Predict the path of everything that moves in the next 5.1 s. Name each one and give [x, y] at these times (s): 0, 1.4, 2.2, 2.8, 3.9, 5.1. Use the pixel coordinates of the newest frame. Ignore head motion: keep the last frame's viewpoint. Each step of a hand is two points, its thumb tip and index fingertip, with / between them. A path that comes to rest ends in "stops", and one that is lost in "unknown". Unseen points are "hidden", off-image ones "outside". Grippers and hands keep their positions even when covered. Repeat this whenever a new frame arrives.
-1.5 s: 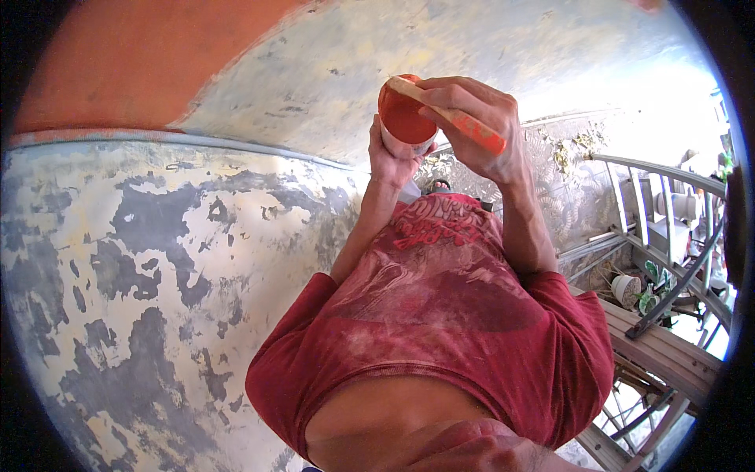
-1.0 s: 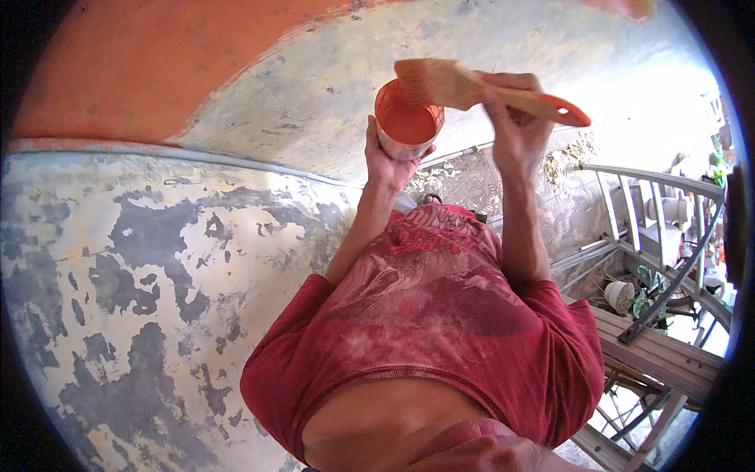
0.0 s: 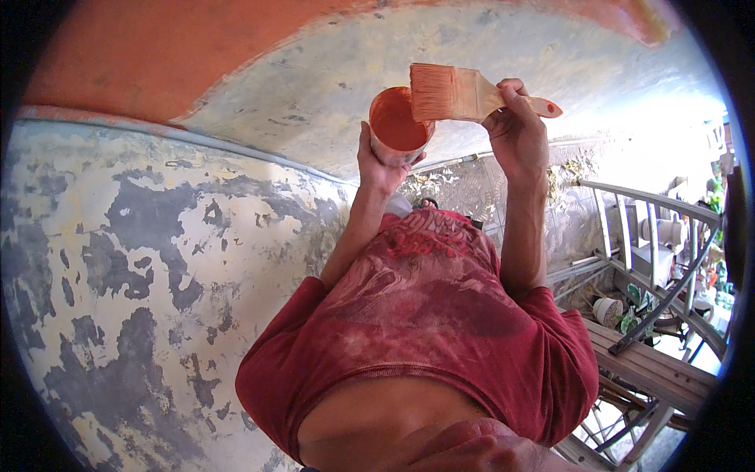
plastic cup of orange paint: [400, 125] [282, 200] [272, 214] [270, 217] [261, 222] [263, 217]
wooden paintbrush with orange-tipped handle: [479, 97] [402, 79] [235, 130] [254, 142] [436, 66] [353, 95]
left hand: [361, 125]/[396, 112] [269, 207]/[288, 184] [260, 222]/[276, 193] [258, 221]/[275, 197] [257, 222]/[270, 196] [263, 212]/[276, 189]
right hand: [512, 93]/[503, 86] [430, 74]/[406, 66] [229, 137]/[217, 116] [243, 139]/[235, 117] [428, 53]/[424, 38] [354, 81]/[353, 61]

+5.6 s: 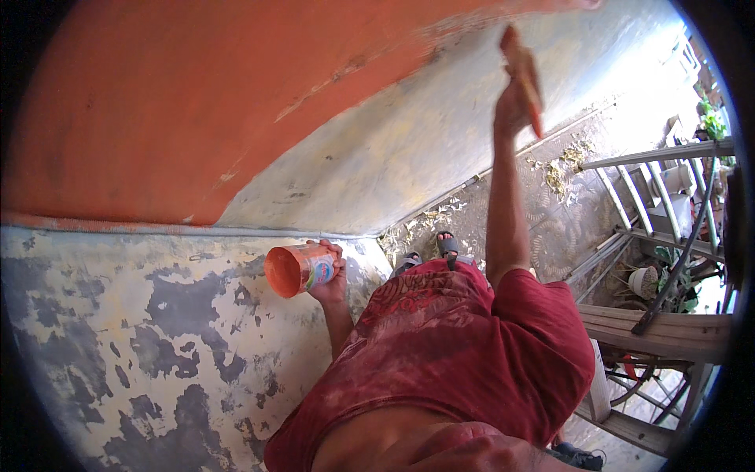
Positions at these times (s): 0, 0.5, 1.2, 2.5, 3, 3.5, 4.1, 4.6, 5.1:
plastic cup of orange paint: [298, 269] [312, 233] [350, 195] [411, 154] [423, 156] [427, 141] [440, 137] [428, 150] [414, 159]
wooden paintbrush with orange-tipped handle: [525, 78] [501, 62] [532, 53] [498, 78] [561, 48] [610, 42] [591, 36] [537, 62] [602, 41]
left hand: [298, 265]/[307, 242] [310, 229]/[325, 206] [348, 190]/[368, 172] [406, 148]/[426, 135] [420, 150]/[436, 137] [426, 138]/[442, 126] [437, 133]/[453, 122] [426, 147]/[439, 133] [408, 156]/[425, 140]
right hand: [506, 67]/[510, 55] [493, 56]/[480, 41] [518, 46]/[510, 32] [496, 74]/[496, 52] [555, 38]/[558, 29] [602, 35]/[601, 26] [586, 35]/[579, 24] [526, 60]/[533, 37] [594, 32]/[595, 26]

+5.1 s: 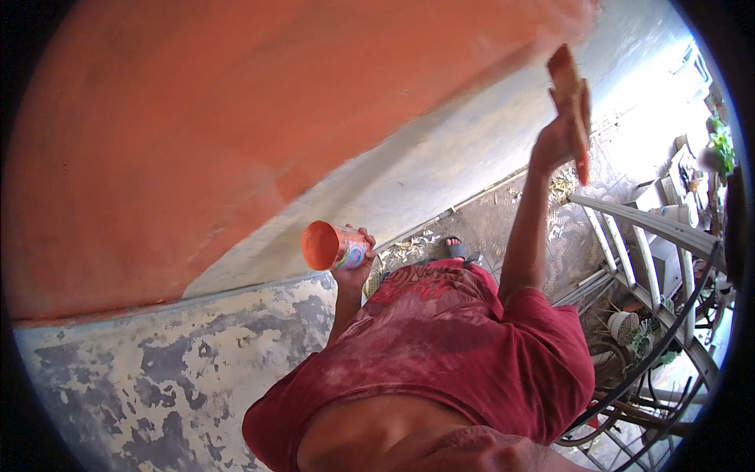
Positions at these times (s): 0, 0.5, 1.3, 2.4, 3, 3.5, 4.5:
plastic cup of orange paint: [334, 247] [288, 268] [279, 282] [283, 288] [285, 292] [284, 285] [253, 307]
wooden paintbrush with orange-tipped handle: [573, 109] [363, 189] [438, 166] [340, 207] [576, 89] [457, 133] [367, 227]
left hand: [328, 244]/[347, 226] [284, 266]/[301, 252] [274, 276]/[292, 264] [279, 285]/[297, 270] [282, 289]/[298, 273] [278, 285]/[294, 267] [246, 311]/[253, 292]
right hand: [562, 96]/[567, 83] [353, 196]/[348, 179] [428, 159]/[423, 135] [333, 199]/[330, 173] [560, 72]/[560, 56] [444, 135]/[438, 115] [332, 212]/[353, 181]

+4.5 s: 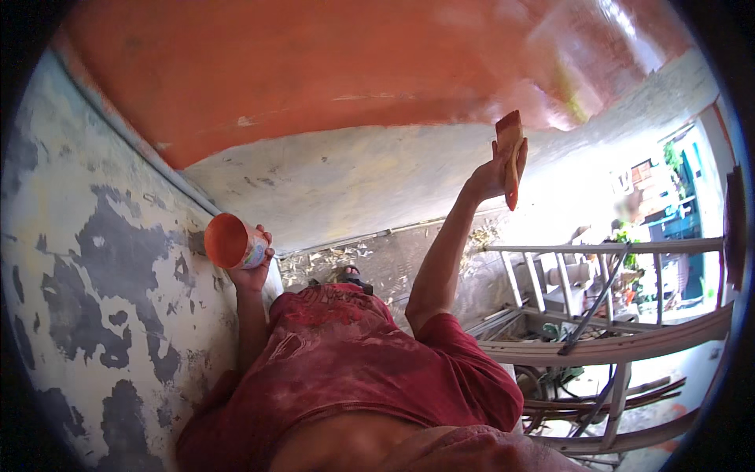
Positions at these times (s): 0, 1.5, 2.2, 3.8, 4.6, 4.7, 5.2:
plastic cup of orange paint: [235, 243] [231, 245] [225, 247] [240, 247] [246, 255] stops
wooden paintbrush with orange-tipped handle: [511, 157] [475, 166] [461, 166] [318, 177] [213, 166] [216, 177] [226, 188]
left hand: [223, 246]/[243, 224] [213, 252]/[237, 227] [214, 257]/[234, 228] [225, 252]/[245, 231] [229, 260]/[251, 237] [227, 261]/[250, 239] [223, 258]/[244, 238]
right hand: [501, 139]/[507, 131] [449, 141]/[457, 130] [447, 148]/[467, 139] [304, 157]/[315, 136] [199, 166]/[196, 143] [200, 173]/[191, 151] [210, 176]/[206, 150]

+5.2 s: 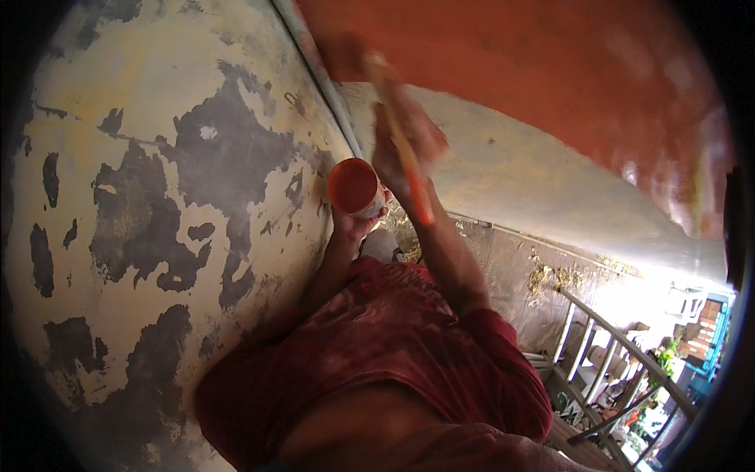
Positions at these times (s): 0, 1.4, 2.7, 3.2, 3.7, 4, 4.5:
plastic cup of orange paint: [356, 189] [348, 190] [375, 162] [417, 169] [488, 193] [519, 199] [523, 191]
wooden paintbrush with orange-tipped handle: [395, 127] [580, 211] [505, 168] [657, 252] [621, 226] [676, 249] [663, 236]
left hand: [336, 183]/[367, 173] [336, 190]/[361, 178] [372, 157]/[397, 151] [419, 164]/[443, 162] [493, 188]/[506, 189] [522, 191]/[534, 196] [525, 181]/[537, 191]
right hand: [378, 104]/[390, 76] [573, 203]/[584, 194] [509, 165]/[529, 142] [659, 245]/[665, 241] [615, 219]/[635, 208] [678, 246]/[681, 239] [664, 228]/[676, 220]

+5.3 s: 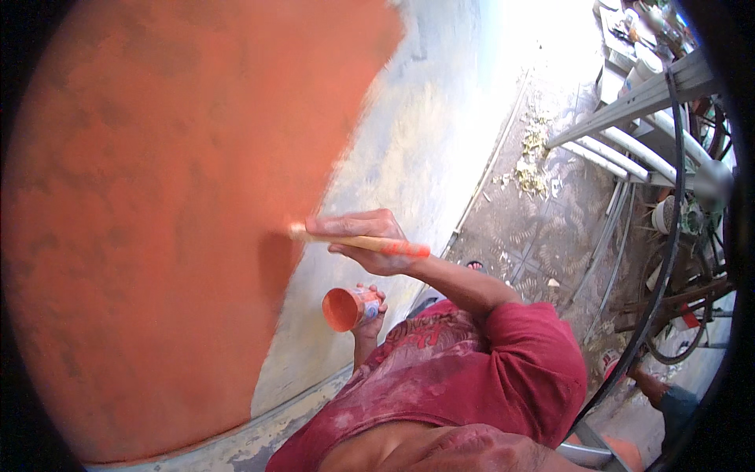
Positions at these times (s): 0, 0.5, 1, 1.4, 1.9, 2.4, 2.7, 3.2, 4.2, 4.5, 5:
plastic cup of orange paint: [350, 308] [352, 331] [335, 359] [326, 371] [331, 367] [331, 369] [331, 376] [327, 385] [351, 389] [350, 392] [355, 384]
wooden paintbrush with orange-tipped handle: [352, 241] [443, 77] [306, 333] [321, 328] [309, 341] [315, 359] [312, 382] [315, 401] [321, 422] [325, 418] [326, 416]
left hand: [343, 302]/[358, 286] [344, 327]/[355, 310] [330, 359]/[339, 340] [317, 376]/[325, 358] [315, 381]/[321, 359] [318, 387]/[325, 365] [311, 391]/[321, 367] [312, 390]/[318, 377] [330, 391]/[339, 376] [332, 391]/[334, 379] [333, 389]/[341, 374]
right hand: [343, 234]/[327, 222] [427, 76]/[430, 59] [300, 337]/[289, 319] [321, 323]/[312, 312] [306, 343]/[301, 328] [314, 363]/[311, 348] [310, 385]/[307, 372] [312, 402]/[307, 391] [314, 423]/[318, 418] [318, 420]/[323, 414] [319, 417]/[323, 412]

